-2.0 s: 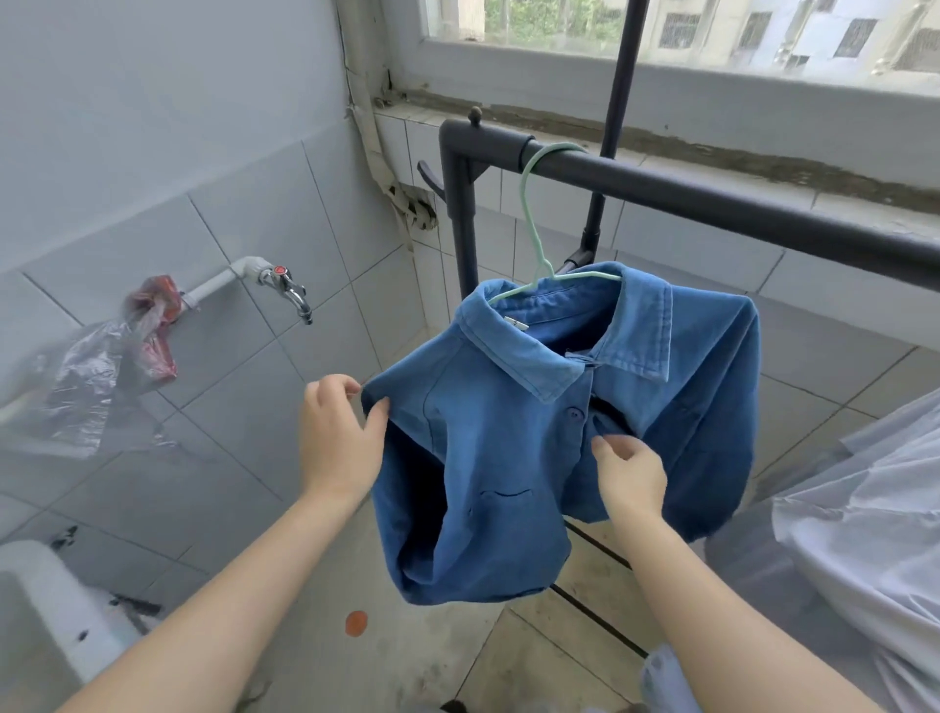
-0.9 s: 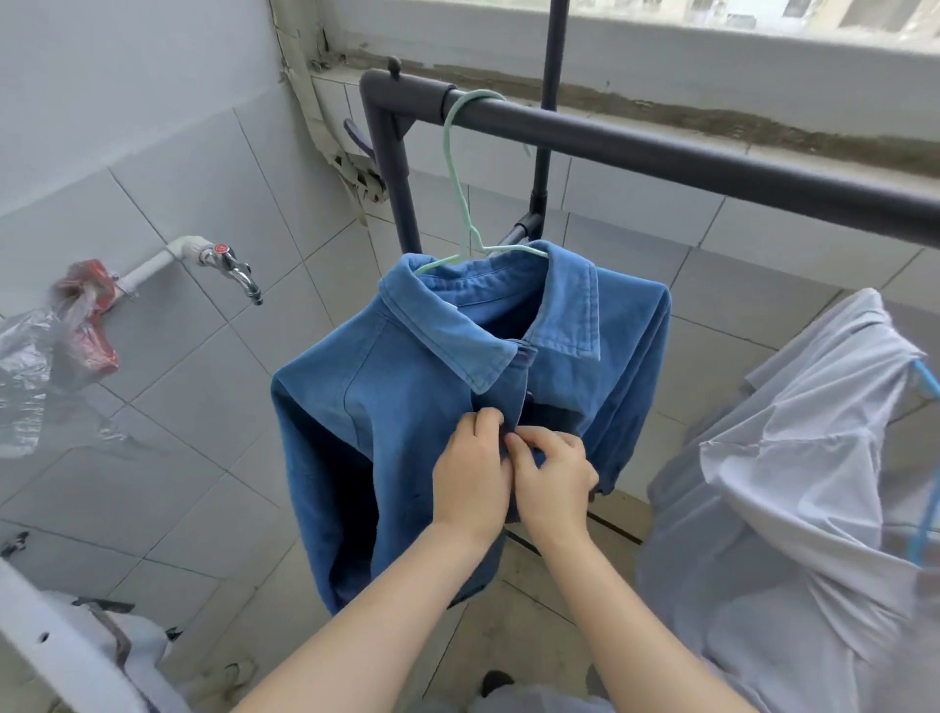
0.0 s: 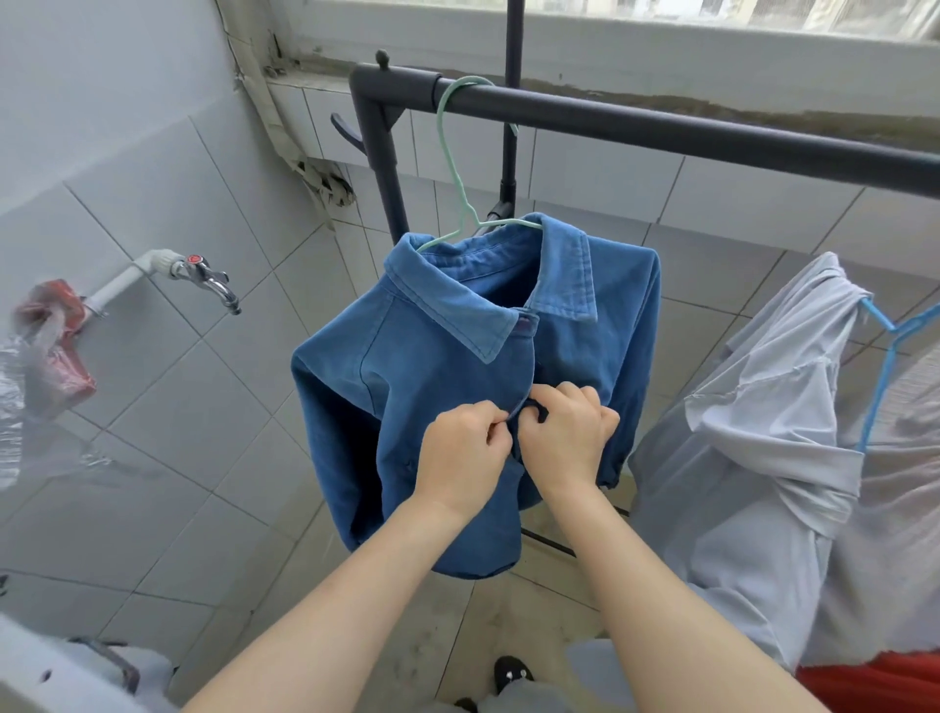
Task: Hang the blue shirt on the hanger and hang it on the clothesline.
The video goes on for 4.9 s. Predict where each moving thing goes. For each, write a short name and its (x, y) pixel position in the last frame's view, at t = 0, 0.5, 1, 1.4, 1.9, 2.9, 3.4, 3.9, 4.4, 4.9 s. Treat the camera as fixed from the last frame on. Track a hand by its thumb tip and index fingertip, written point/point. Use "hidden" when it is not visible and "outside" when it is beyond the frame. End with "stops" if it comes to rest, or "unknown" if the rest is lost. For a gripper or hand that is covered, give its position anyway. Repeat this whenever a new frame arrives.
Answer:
blue button-up shirt: (477, 382) (475, 381) (471, 383) (465, 383) (461, 387) (476, 377) (445, 389) (371, 471) (385, 426) (348, 442)
left hand: (493, 416)/(498, 426) (503, 395)/(500, 412) (491, 390)/(492, 409) (479, 392)/(477, 409) (470, 401)/(469, 419) (322, 452)/(302, 450) (317, 456)/(330, 459) (275, 444)/(289, 451) (329, 557)/(347, 547) (302, 493)/(285, 485)
right hand: (546, 409)/(523, 405) (544, 402)/(521, 405) (537, 402)/(504, 401) (529, 424)/(507, 427) (546, 529)/(524, 479) (468, 412)/(463, 390) (370, 466)/(377, 446) (376, 452)/(365, 478) (360, 454)/(361, 498) (315, 462)/(310, 498)

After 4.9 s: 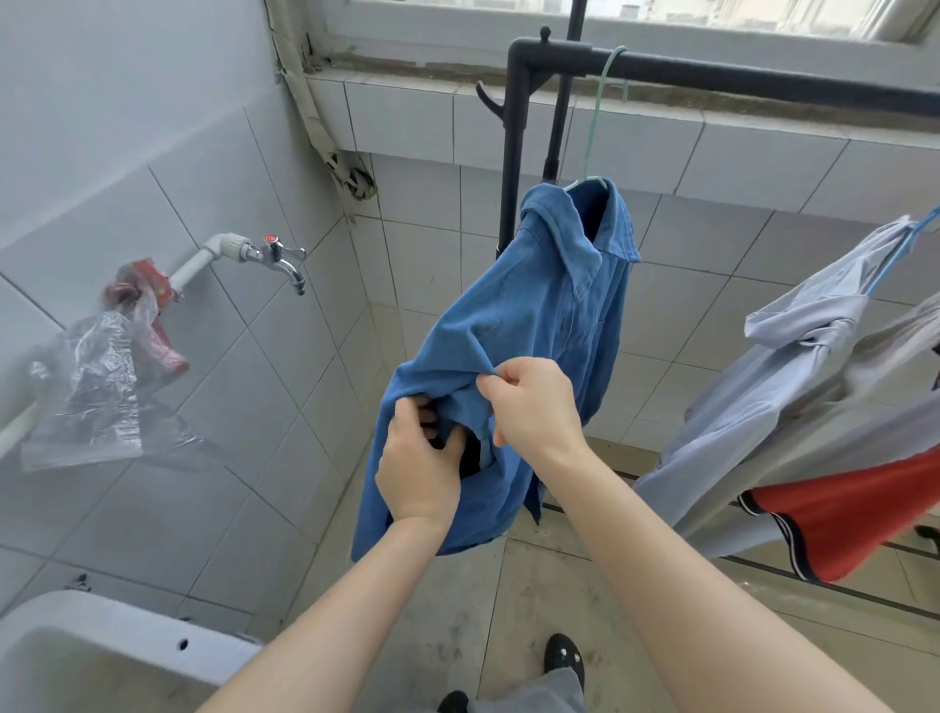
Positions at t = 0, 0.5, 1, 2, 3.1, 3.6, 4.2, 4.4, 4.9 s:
blue button-up shirt: (507, 360) (510, 373) (545, 411) (542, 411) (549, 396) (560, 410) (541, 418) (535, 421) (544, 411)
left hand: (452, 419)/(438, 412) (417, 438)/(424, 455) (444, 441)/(459, 469) (427, 506)/(432, 525) (434, 473)/(441, 500) (536, 510)/(536, 547) (481, 550)/(506, 531) (476, 526)/(508, 526) (462, 507)/(490, 503)
right hand: (489, 375)/(499, 399) (494, 367)/(495, 394) (501, 508)/(510, 523) (542, 441)/(549, 470) (591, 528)/(576, 538) (593, 548)/(587, 570) (617, 463)/(598, 463) (607, 473)/(584, 445) (537, 540)/(540, 533)

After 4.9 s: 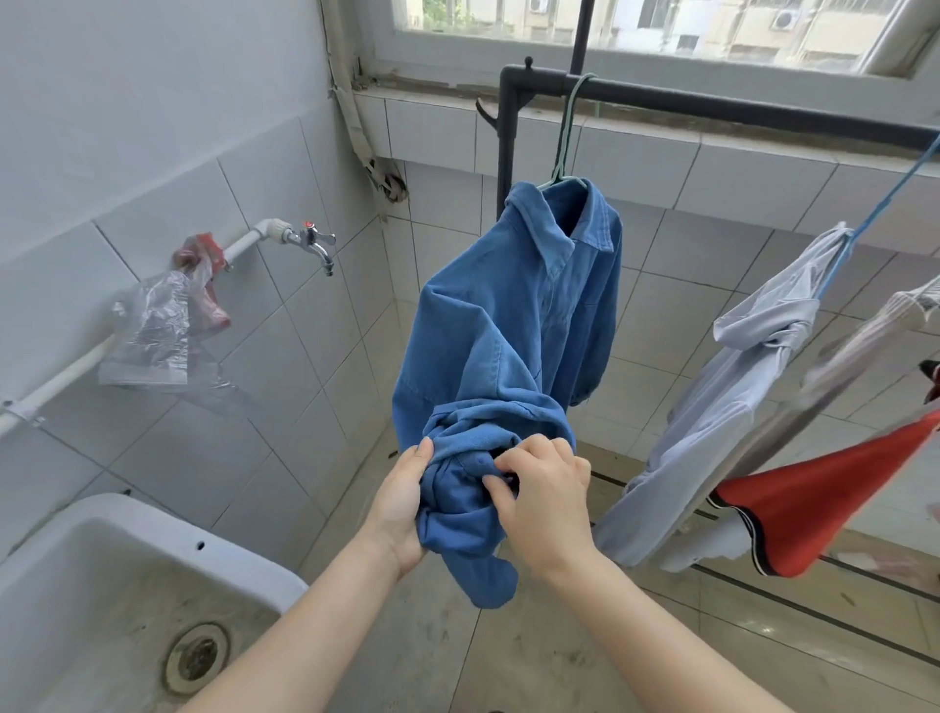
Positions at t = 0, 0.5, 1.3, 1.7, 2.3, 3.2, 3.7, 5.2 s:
blue button-up shirt: (507, 368) (523, 360) (497, 358) (511, 361) (506, 357) (509, 363) (521, 344) (556, 298)
left hand: (432, 439)/(458, 443) (465, 439)/(433, 446) (384, 594)/(369, 590) (371, 601)/(369, 528) (341, 535)/(355, 528) (347, 518)/(338, 528) (389, 449)/(396, 439) (551, 345)/(537, 322)
right hand: (486, 466)/(490, 464) (496, 507)/(508, 522) (474, 383)/(487, 404) (479, 371)/(484, 367) (419, 487)/(429, 496) (429, 451)/(445, 470) (486, 410)/(475, 376) (562, 330)/(560, 339)

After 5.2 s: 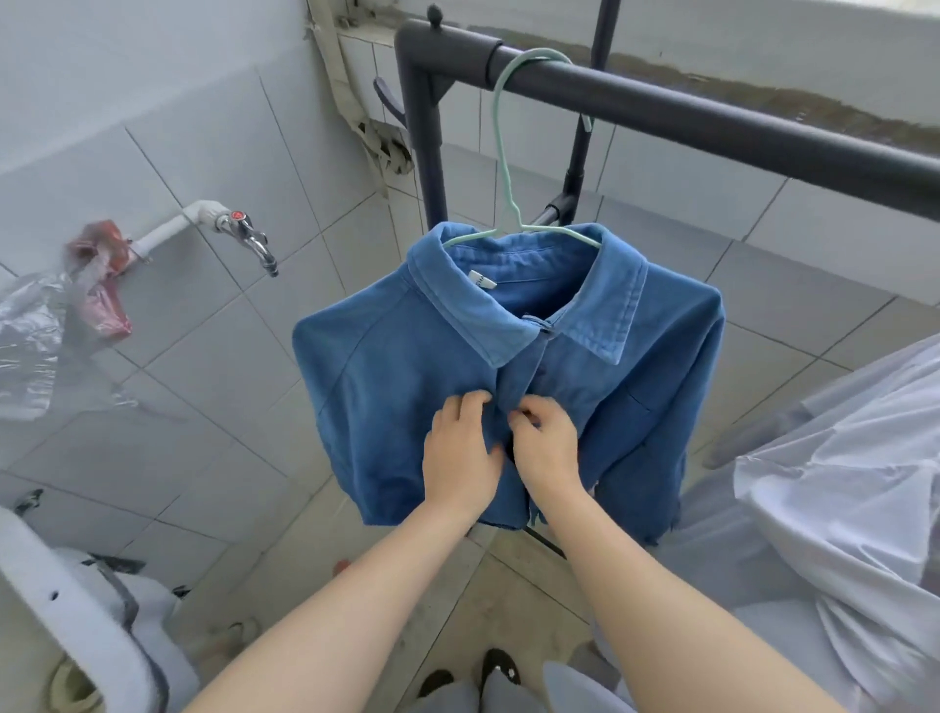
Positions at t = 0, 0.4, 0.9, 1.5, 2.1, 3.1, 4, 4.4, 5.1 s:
blue button-up shirt: (504, 382) (482, 387) (459, 390) (483, 400) (481, 405) (479, 403) (479, 378) (474, 384) (499, 387)
left hand: (496, 436)/(486, 398) (485, 415)/(483, 391) (466, 395)/(472, 393) (511, 403)/(501, 435) (511, 398)/(518, 399) (510, 400)/(517, 400) (488, 383)/(484, 399) (462, 385)/(471, 390) (516, 393)/(522, 408)
right hand: (517, 416)/(508, 432) (543, 398)/(527, 390) (516, 374)/(513, 378) (539, 404)/(534, 409) (534, 406)/(527, 413) (520, 415)/(502, 415) (545, 383)/(538, 372) (512, 373)/(505, 378) (543, 399)/(543, 418)

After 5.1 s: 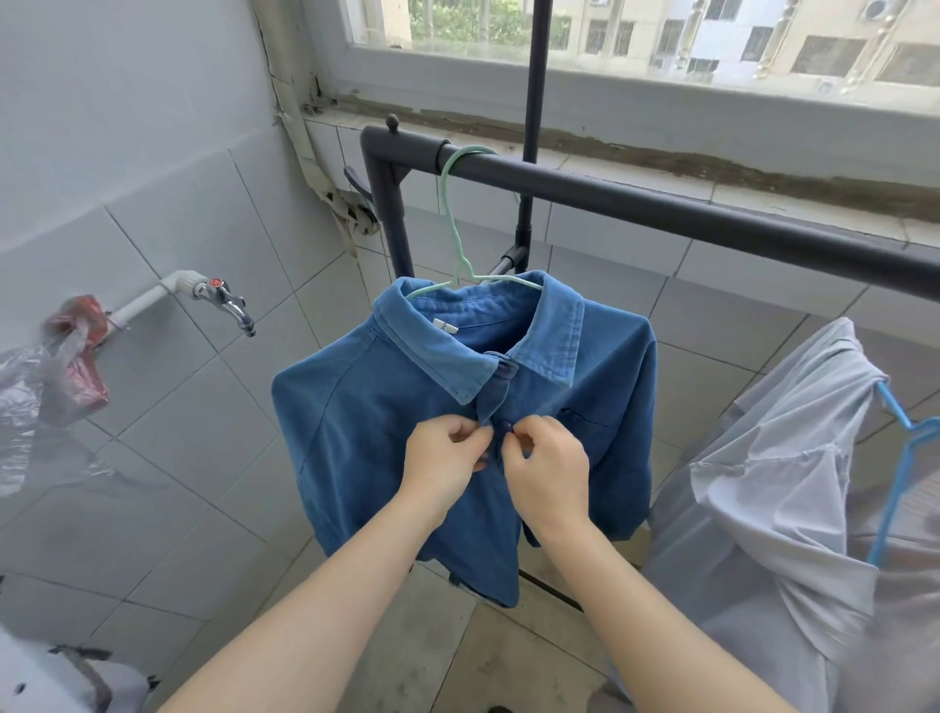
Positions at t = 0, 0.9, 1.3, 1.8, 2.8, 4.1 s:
blue button-up shirt: (470, 419) (452, 425) (456, 423) (455, 424) (437, 434) (449, 442)
left hand: (487, 425)/(493, 438) (479, 438)/(492, 433) (492, 430)/(502, 433) (488, 427)/(495, 430) (466, 453)/(466, 457) (452, 516)/(463, 521)
right hand: (511, 428)/(513, 446) (508, 432)/(501, 440) (502, 436)/(509, 450) (516, 430)/(503, 425) (477, 508)/(459, 501) (499, 516)/(501, 519)

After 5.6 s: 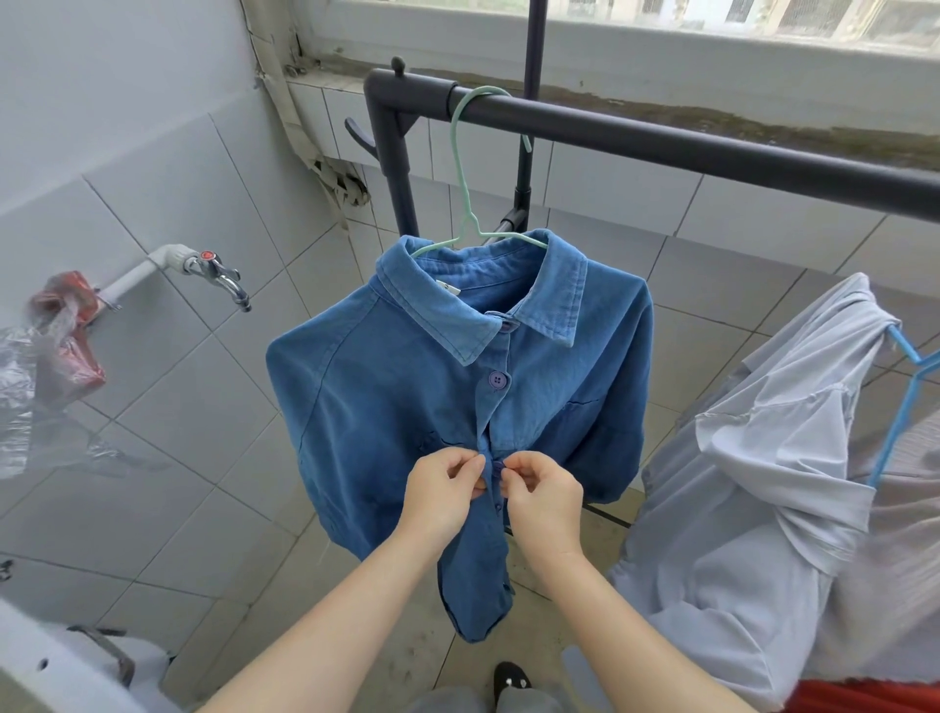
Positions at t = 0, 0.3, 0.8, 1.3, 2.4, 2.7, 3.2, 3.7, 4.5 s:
blue button-up shirt: (463, 404) (462, 404) (458, 402) (454, 402) (461, 407) (463, 406) (458, 407) (452, 404) (442, 412)
left hand: (476, 457)/(492, 466) (485, 464)/(500, 465) (486, 458)/(497, 467) (476, 453)/(484, 459) (476, 453)/(483, 460) (484, 451)/(487, 459) (505, 506)/(482, 452) (437, 493)/(462, 474) (427, 533)/(459, 518)
right hand: (507, 468)/(498, 463) (506, 465)/(499, 461) (498, 464)/(495, 455) (490, 466)/(487, 454) (499, 456)/(493, 452) (510, 451)/(496, 450) (489, 484)/(481, 478) (494, 512)/(485, 502) (432, 568)/(432, 569)

